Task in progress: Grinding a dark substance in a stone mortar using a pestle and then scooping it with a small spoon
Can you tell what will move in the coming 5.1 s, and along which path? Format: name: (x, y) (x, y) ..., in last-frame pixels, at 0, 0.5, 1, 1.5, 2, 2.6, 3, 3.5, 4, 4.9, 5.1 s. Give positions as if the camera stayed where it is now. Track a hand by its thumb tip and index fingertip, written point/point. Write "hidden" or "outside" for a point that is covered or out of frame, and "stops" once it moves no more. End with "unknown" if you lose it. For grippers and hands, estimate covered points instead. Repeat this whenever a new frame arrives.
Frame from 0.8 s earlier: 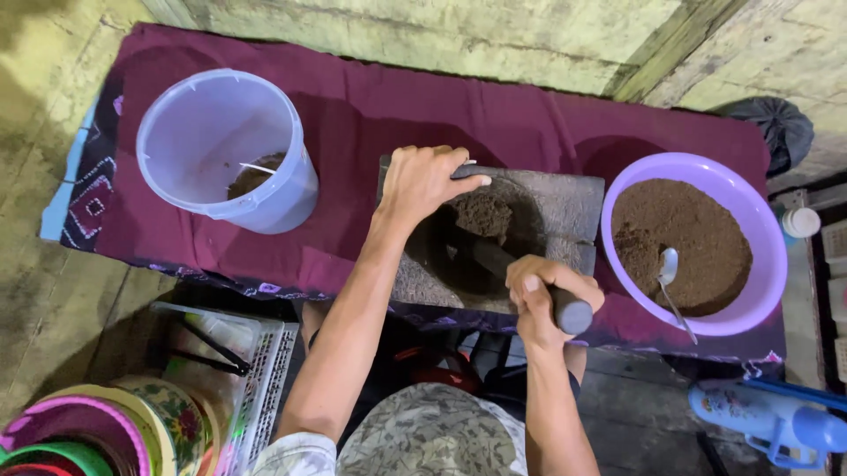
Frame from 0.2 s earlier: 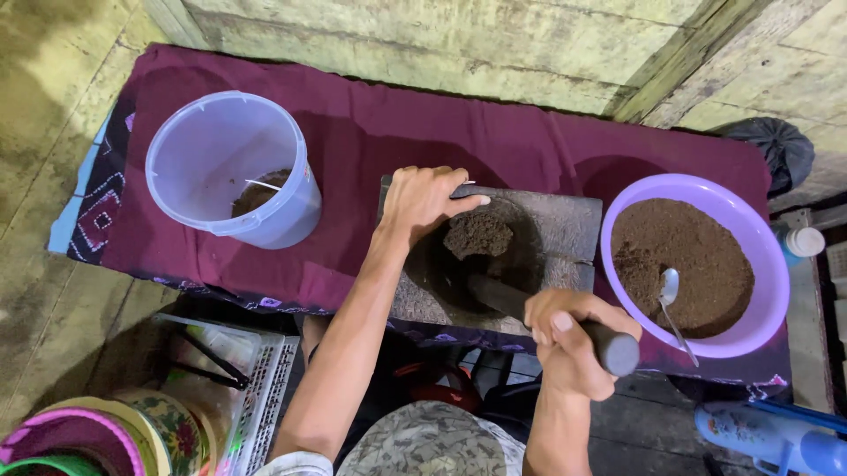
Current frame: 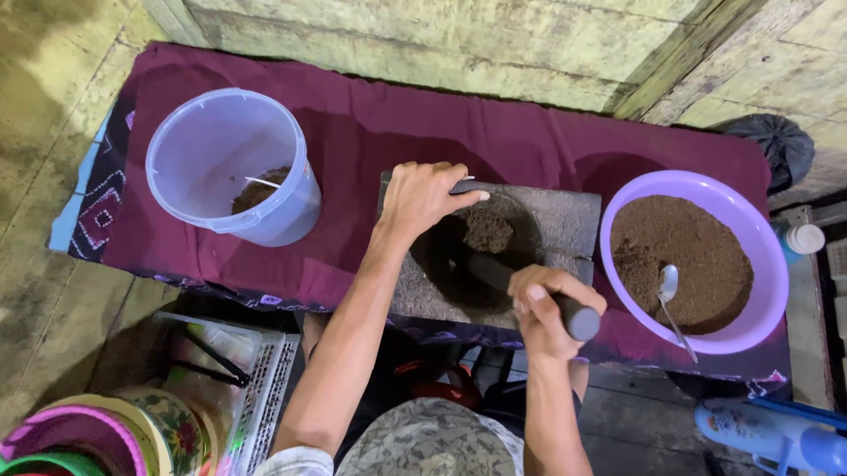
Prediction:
dark pestle: (525, 291) (531, 305) (533, 312) (506, 289) (527, 298) (532, 294) (523, 296) (519, 282) (531, 305) (525, 286) (528, 292)
right hand: (530, 299)/(532, 311) (523, 305)/(525, 317) (538, 310)/(533, 325) (514, 299)/(513, 312) (523, 297)/(523, 307) (536, 293)/(537, 309) (521, 294)/(525, 313) (519, 279)/(521, 296) (536, 297)/(534, 312) (526, 283)/(527, 298) (521, 286)/(520, 301)

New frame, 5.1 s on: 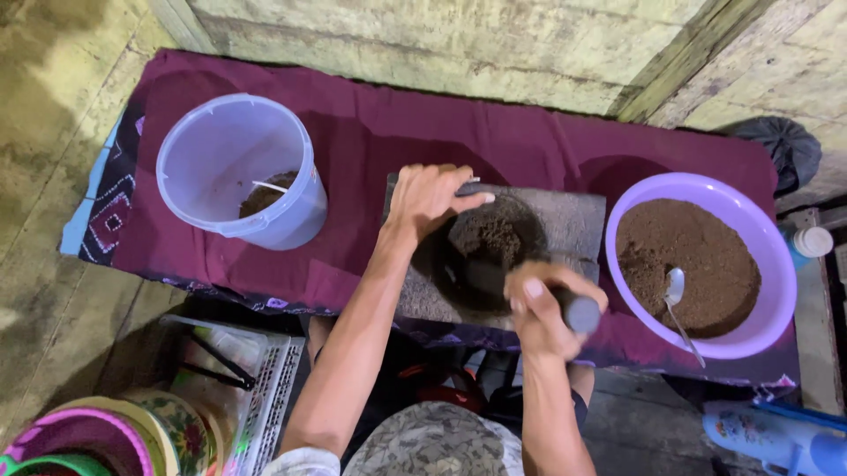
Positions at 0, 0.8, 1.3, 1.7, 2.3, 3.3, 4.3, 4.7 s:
dark pestle: (532, 294) (520, 314) (536, 294) (530, 287) (542, 290) (527, 280) (547, 239) (560, 231)
rectangular stone mortar: (491, 254) (489, 256) (491, 250) (491, 248) (491, 247) (491, 247) (493, 235) (495, 234)
small white plastic spoon: (471, 180) (469, 183) (473, 177) (471, 176) (471, 174) (473, 174) (474, 159) (473, 147)
left hand: (489, 196)/(464, 186) (489, 193)/(460, 185) (486, 196)/(461, 183) (485, 195)/(462, 180) (485, 196)/(462, 183) (486, 195)/(463, 182) (496, 182)/(468, 173) (481, 151)/(470, 161)
right hand: (525, 287)/(524, 302) (521, 308)/(519, 328) (541, 296)/(541, 310) (538, 287)/(538, 301) (547, 291)/(551, 305) (535, 289)/(537, 299) (548, 217)/(553, 240) (583, 198)/(583, 225)

